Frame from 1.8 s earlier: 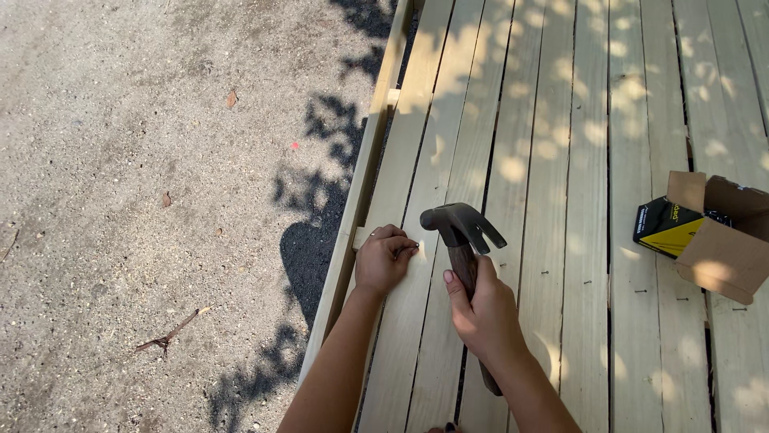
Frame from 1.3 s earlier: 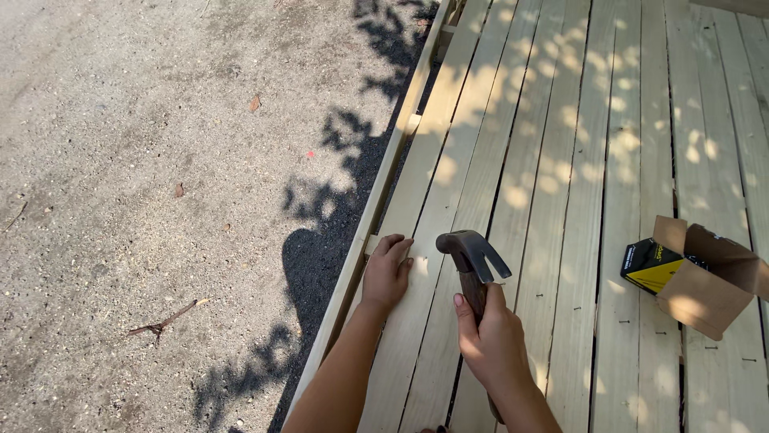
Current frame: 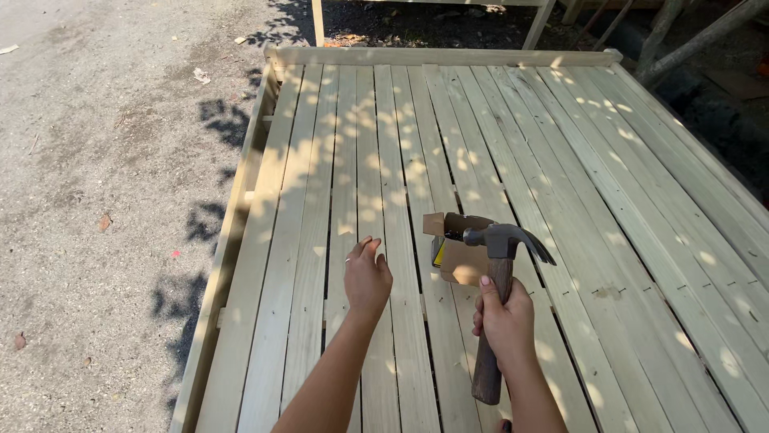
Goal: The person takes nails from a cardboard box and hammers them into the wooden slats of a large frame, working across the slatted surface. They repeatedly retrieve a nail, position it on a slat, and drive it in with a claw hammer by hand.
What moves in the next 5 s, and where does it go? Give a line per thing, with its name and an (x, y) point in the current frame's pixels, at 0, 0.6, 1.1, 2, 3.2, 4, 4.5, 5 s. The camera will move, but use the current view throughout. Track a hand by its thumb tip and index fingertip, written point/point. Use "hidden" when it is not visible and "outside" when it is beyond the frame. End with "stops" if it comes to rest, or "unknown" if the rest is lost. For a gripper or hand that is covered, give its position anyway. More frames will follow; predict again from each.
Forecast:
claw hammer with wooden handle: (499, 283) (519, 314) (502, 306) (313, 324) (321, 331) (316, 327) stops
small metal nail: hidden hidden (454, 242) (228, 289) (246, 309) (234, 303) (248, 306) (250, 307)
left hand: (380, 259)/(377, 243) (441, 238)/(440, 237) (454, 245)/(445, 244) (231, 284)/(230, 279) (249, 310)/(245, 305) (229, 299)/(228, 297) (247, 306)/(243, 304) (248, 307)/(249, 305)
right hand: (483, 277)/(484, 291) (500, 306)/(501, 311) (483, 299)/(487, 306) (296, 330)/(305, 332) stops

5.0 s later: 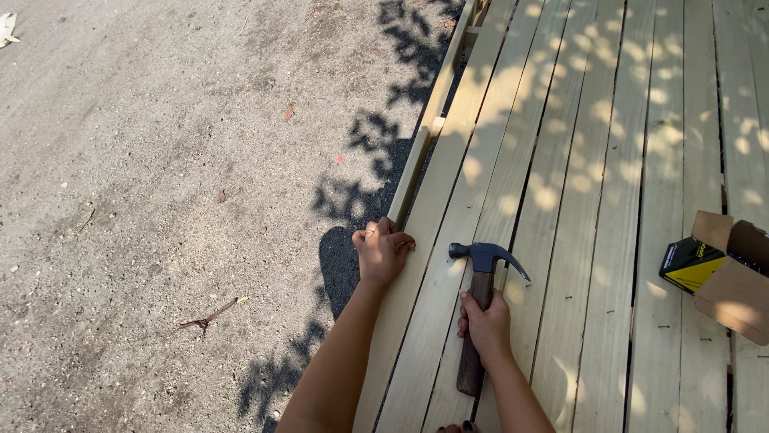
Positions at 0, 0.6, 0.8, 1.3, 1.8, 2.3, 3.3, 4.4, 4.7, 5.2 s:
claw hammer with wooden handle: (481, 295) (481, 297) (482, 296) (482, 297) (462, 274) (450, 268) (467, 285) outside outside outside
black and yellow cardboard nail box: (727, 274) (727, 274) (727, 274) (727, 274) (727, 274) (727, 274) (727, 274) (727, 274) (695, 270) outside
left hand: (410, 245)/(411, 244) (412, 253)/(412, 251) (414, 255)/(414, 253) (412, 256)/(413, 254) (415, 257)/(413, 256) (409, 251)/(409, 225) (404, 243)/(394, 202) (699, 301)/(732, 274) (676, 311)/(706, 269) outside
right hand: (463, 293)/(469, 299) (462, 295)/(468, 300) (463, 295)/(468, 300) (462, 297)/(468, 302) (448, 277)/(459, 279) (439, 274)/(454, 268) (453, 290)/(469, 288) outside outside outside

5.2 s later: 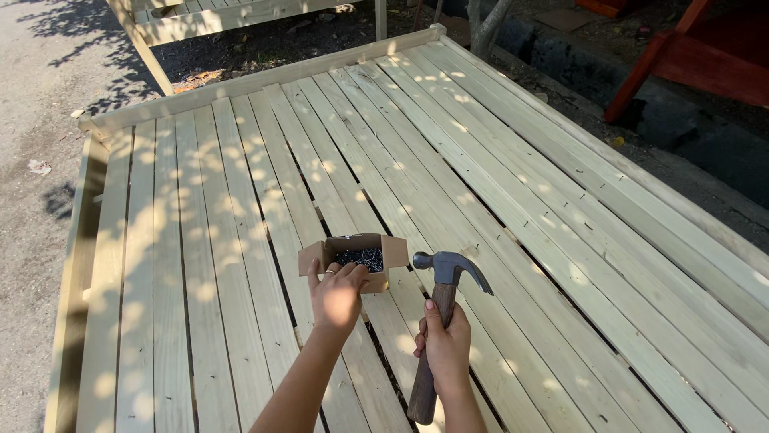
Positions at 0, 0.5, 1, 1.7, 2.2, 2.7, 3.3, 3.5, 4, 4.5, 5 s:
claw hammer with wooden handle: (441, 309) (598, 345) (541, 355) (518, 344) (524, 349) (531, 350) (536, 338) (540, 339) (532, 337) stops
black and yellow cardboard nail box: (356, 263) (488, 342) (479, 349) (473, 348) (480, 354) (481, 355) (478, 346) (479, 345) (476, 342) (477, 345) (486, 333)
left hand: (361, 281)/(363, 276) (491, 332)/(491, 311) (483, 332)/(483, 326) (486, 337)/(489, 329) (486, 329)/(496, 326) (501, 333)/(498, 321) (504, 334)/(507, 320) (502, 336)/(503, 322) (503, 330)/(504, 316) (510, 323)/(508, 326) (473, 310)/(471, 306)
right hand: (428, 301)/(429, 314) (571, 334)/(582, 342) (520, 346)/(529, 349) (500, 349)/(515, 350) (504, 353)/(524, 353) (510, 351)/(530, 348) (515, 339)/(527, 334) (517, 343)/(527, 338) (510, 337)/(519, 336) (511, 333)/(522, 338) (502, 339)/(517, 349)

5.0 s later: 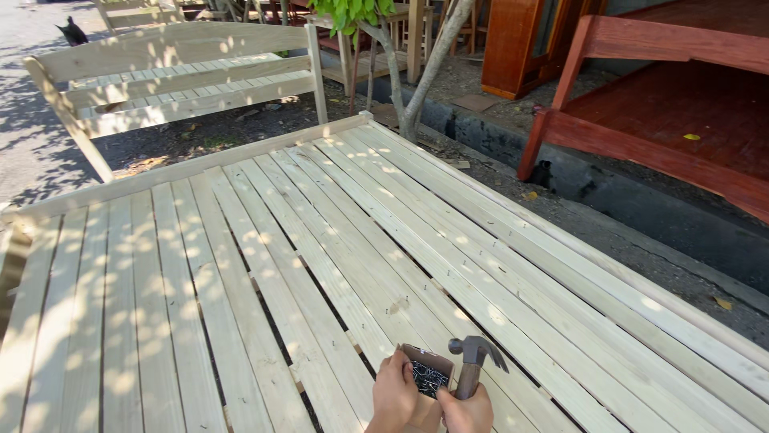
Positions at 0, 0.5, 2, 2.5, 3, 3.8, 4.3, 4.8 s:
claw hammer with wooden handle: (467, 384) (471, 377) outside outside (634, 400) outside outside outside
black and yellow cardboard nail box: (425, 382) (425, 386) outside outside stops
left hand: (409, 360)/(407, 357) (409, 378)/(406, 374) outside outside (559, 355)/(557, 354) (615, 343)/(613, 345) stops
right hand: (440, 387)/(455, 395) (440, 383)/(451, 380) outside outside (617, 387)/(621, 398) outside outside outside

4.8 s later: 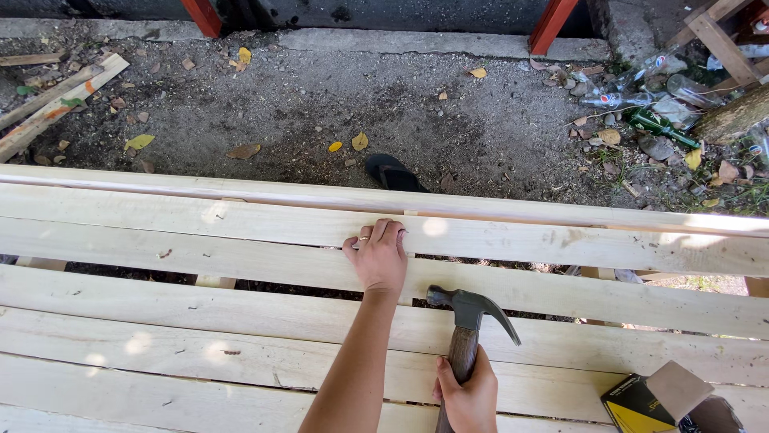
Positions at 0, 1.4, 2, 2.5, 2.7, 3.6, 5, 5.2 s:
claw hammer with wooden handle: (463, 355) (467, 351) (471, 310) (457, 260) (474, 260) (451, 260) (506, 393) (501, 390)
left hand: (399, 235)/(399, 233) (406, 234)/(408, 237) (408, 232)/(410, 236) (414, 231)/(414, 233) (403, 236)/(396, 213) (417, 230)/(418, 229) (403, 247)/(392, 224) (398, 272)/(391, 243)
right hand: (441, 360)/(448, 361) (445, 357)/(453, 353) (455, 309)/(459, 320) (436, 255)/(459, 255) (450, 259)/(474, 258) (435, 260)/(456, 262) (476, 399)/(493, 384) (482, 402)/(491, 396)

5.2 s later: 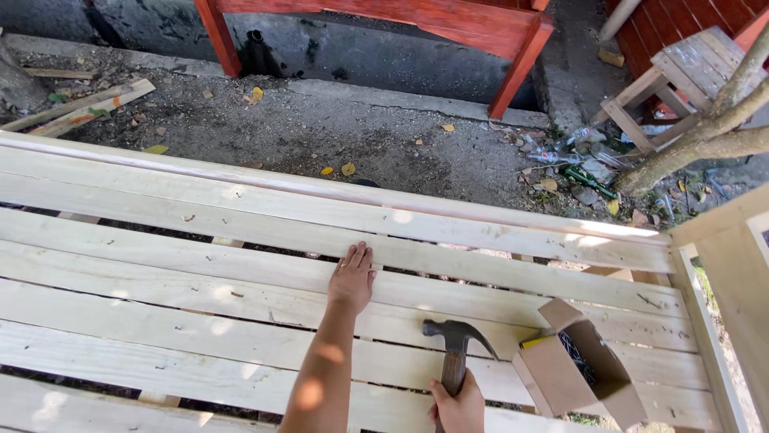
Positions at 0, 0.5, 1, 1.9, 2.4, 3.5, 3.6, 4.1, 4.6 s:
claw hammer with wooden handle: (453, 374) (455, 354) (451, 374) (449, 351) (433, 320) (430, 330) (430, 330) (434, 331) (423, 275)
small metal nail: hidden hidden hidden (399, 278) (381, 255) (377, 261) (381, 260) stops
left hand: (373, 270)/(369, 247) (551, 338)/(561, 335) (560, 347)/(563, 340) (401, 276)/(403, 273) (380, 253)/(376, 257) (373, 257)/(373, 263) (376, 260)/(376, 264) (384, 262)/(381, 265) (386, 262)/(382, 267)
right hand: (436, 383)/(445, 380) (440, 372)/(455, 362) (448, 389)/(463, 386) (430, 346)/(439, 361) (420, 322)/(447, 316) (416, 331)/(444, 325) (416, 331)/(444, 325) (421, 332)/(445, 326) (407, 278)/(425, 280)

